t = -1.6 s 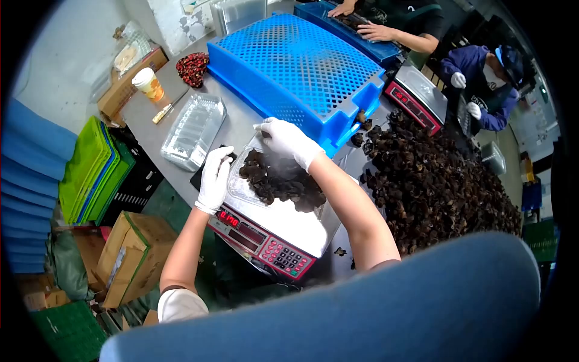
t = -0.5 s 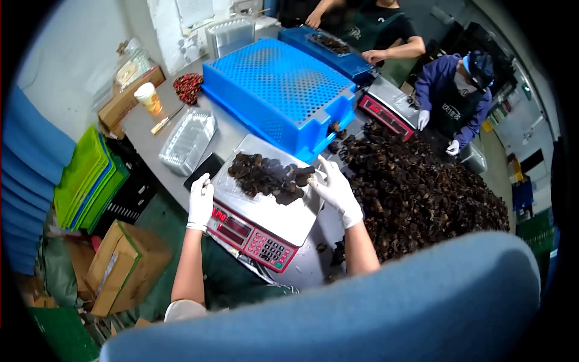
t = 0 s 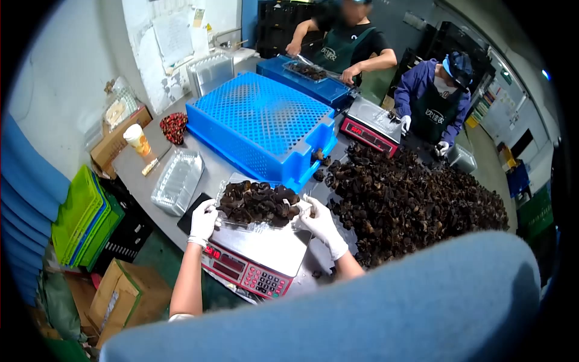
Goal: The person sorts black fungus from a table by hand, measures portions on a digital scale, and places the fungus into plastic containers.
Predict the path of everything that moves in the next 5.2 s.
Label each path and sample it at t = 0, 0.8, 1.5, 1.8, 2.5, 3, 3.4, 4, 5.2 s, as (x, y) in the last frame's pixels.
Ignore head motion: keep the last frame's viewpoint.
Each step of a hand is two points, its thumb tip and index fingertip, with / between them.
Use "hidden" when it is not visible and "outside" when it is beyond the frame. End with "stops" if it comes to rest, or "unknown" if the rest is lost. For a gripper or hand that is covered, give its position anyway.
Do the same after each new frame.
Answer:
clear plastic tray of black fungus: (258, 204) (271, 140) (272, 137) (268, 129) (270, 109) stops
clear plastic tray: hidden hidden hidden (178, 175) (178, 177) (265, 229) stops
handful of black fungus: hidden hidden hidden hidden hidden (361, 278) (361, 283) (357, 297) (354, 298)
left hand: (215, 210)/(215, 200) (242, 166)/(231, 151) (245, 139)/(242, 122) (189, 182)/(182, 176) (176, 177)/(175, 180) (259, 255)/(263, 235) (351, 263)/(359, 249) (347, 291)/(354, 286) (331, 309)/(335, 276)
right hand: (301, 213)/(304, 195) (320, 139)/(324, 132) (297, 157)/(296, 148) (279, 144)/(283, 146) (334, 209)/(331, 203) (392, 285)/(396, 279) (353, 308)/(361, 295) (353, 310)/(363, 294) (333, 326)/(360, 306)

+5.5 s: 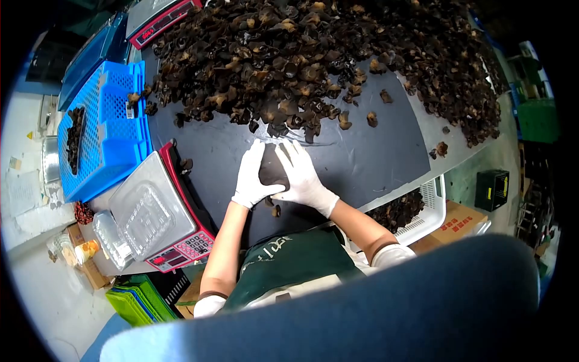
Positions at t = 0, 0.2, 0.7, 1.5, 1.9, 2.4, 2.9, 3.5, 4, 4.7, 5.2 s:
handful of black fungus: (272, 169) (270, 172) (281, 181) (281, 181) (281, 181) (281, 181) (281, 181) (281, 181) (281, 181) (286, 174) (273, 192)
left hand: (282, 189)/(262, 146) (280, 190)/(259, 148) (256, 205)/(227, 178) (236, 156)/(226, 141) (234, 181)/(231, 165) (241, 165)/(231, 147) (243, 188)/(242, 176) (254, 201)/(253, 185) (252, 157)/(248, 144) (244, 166)/(242, 160) (267, 211)/(255, 180)
right hand: (275, 195)/(278, 149) (276, 196)/(270, 153) (296, 173)/(299, 165) (298, 161)/(297, 147) (302, 196)/(300, 177) (435, 209)/(401, 225) (257, 163)/(257, 163) (247, 170)/(250, 171) (394, 192)/(376, 190) (307, 167)/(312, 142) (300, 215)/(274, 177)

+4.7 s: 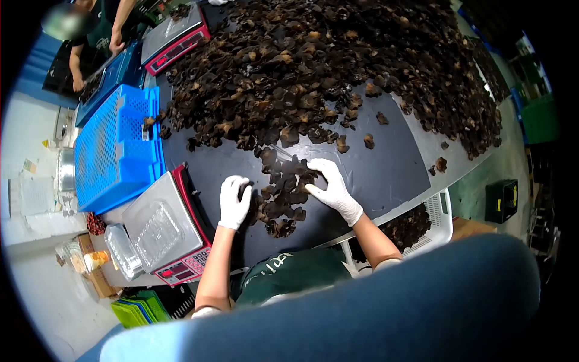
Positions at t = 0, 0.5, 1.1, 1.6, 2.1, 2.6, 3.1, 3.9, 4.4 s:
handful of black fungus: (284, 195) (277, 211) (243, 211) (143, 248) (160, 233) (163, 222) (171, 217) stops
left hand: (249, 188)/(247, 182) (270, 230)/(259, 201) (251, 210)/(234, 199) (140, 244)/(131, 239) (166, 246)/(145, 228) (168, 242)/(139, 218) (178, 237)/(148, 207) (154, 254)/(119, 246) (145, 258)/(127, 253)
right hand: (306, 189)/(310, 165) (300, 234)/(275, 198) (245, 218)/(231, 202) (145, 256)/(129, 244) (158, 247)/(136, 222) (204, 181)/(193, 179) (167, 187)/(161, 180) (212, 193)/(200, 181) (261, 183)/(253, 169)

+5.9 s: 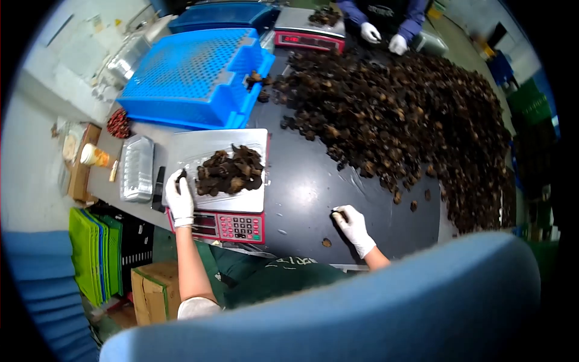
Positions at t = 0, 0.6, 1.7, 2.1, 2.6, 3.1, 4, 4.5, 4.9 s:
clear plastic tray: (224, 175) (224, 175) (210, 179) (216, 175) (193, 126) (176, 61) stops
clear plastic tray: hidden hidden hidden hidden hidden (132, 169) (141, 165) (218, 175) (226, 179)
handful of black fungus: (230, 173) (230, 173) (210, 177) (217, 175) (193, 125) (176, 61) stops
small brown fungus piece: (327, 243) hidden hidden hidden hidden hidden (324, 235) (247, 189) (217, 184)
small clump of black fungus: (335, 214) (183, 175) hidden hidden hidden hidden hidden hidden hidden
left hand: (182, 179)/(180, 173) (191, 202)/(173, 179) (184, 184)/(174, 170) (185, 200)/(179, 190) (160, 157)/(159, 148) (155, 111)/(149, 107) (131, 172)/(136, 176) (190, 203)/(191, 199) (212, 223)/(209, 209)
right hand: (334, 214)/(337, 209) (183, 180)/(181, 171) (226, 185)/(228, 151) (264, 179)/(265, 161) (235, 112)/(234, 99) (241, 99)/(240, 91) (327, 240)/(326, 231) (265, 197)/(262, 189) (289, 183)/(289, 169)

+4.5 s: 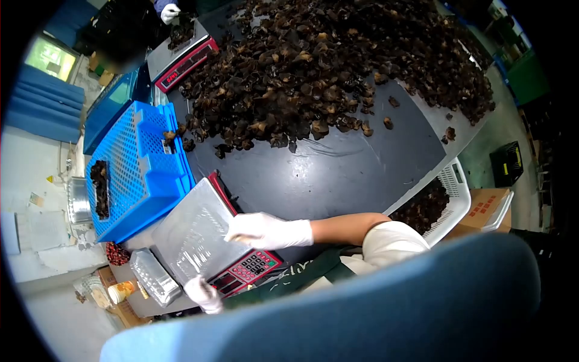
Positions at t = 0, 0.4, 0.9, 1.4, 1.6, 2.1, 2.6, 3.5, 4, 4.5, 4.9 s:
small brown fungus piece: (228, 238) (206, 251) stops
left hand: (201, 280)/(198, 277) (223, 286)/(211, 280) (319, 210)/(295, 189) (418, 227)/(426, 212) (341, 178)/(331, 157) (420, 221)/(425, 203) (404, 236)/(406, 234) (319, 213)/(308, 194) unknown
right hand: (239, 242)/(231, 239) (255, 207)/(244, 197) (309, 155)/(308, 154) (452, 188)/(454, 182) (454, 198)/(457, 192) (449, 210)/(453, 204) (439, 185)/(437, 181) (323, 116)/(326, 107) (380, 125)/(381, 122) (443, 141)/(449, 130) (448, 130)/(446, 126)

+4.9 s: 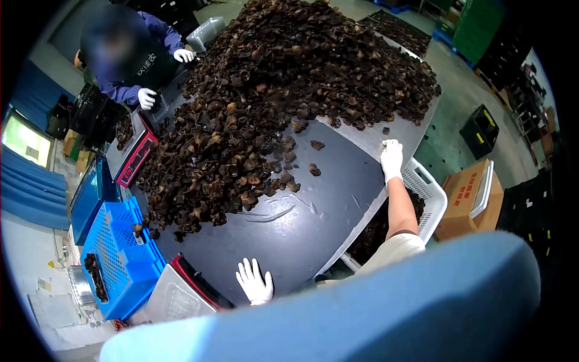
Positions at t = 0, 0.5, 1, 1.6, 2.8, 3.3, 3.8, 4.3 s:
black fungus piece: (385, 145) (280, 157) (260, 235) (260, 235) hidden hidden hidden hidden
handful of black fungus: hidden hidden hidden (255, 189) (259, 245) (250, 254) (250, 256) (250, 261)
right hand: (386, 147)/(383, 143) (279, 160)/(277, 154) (268, 153)/(270, 152) (301, 157)/(300, 152) (280, 230)/(271, 213) (260, 235)/(251, 229) (259, 227)/(257, 222) (263, 250)/(257, 248)

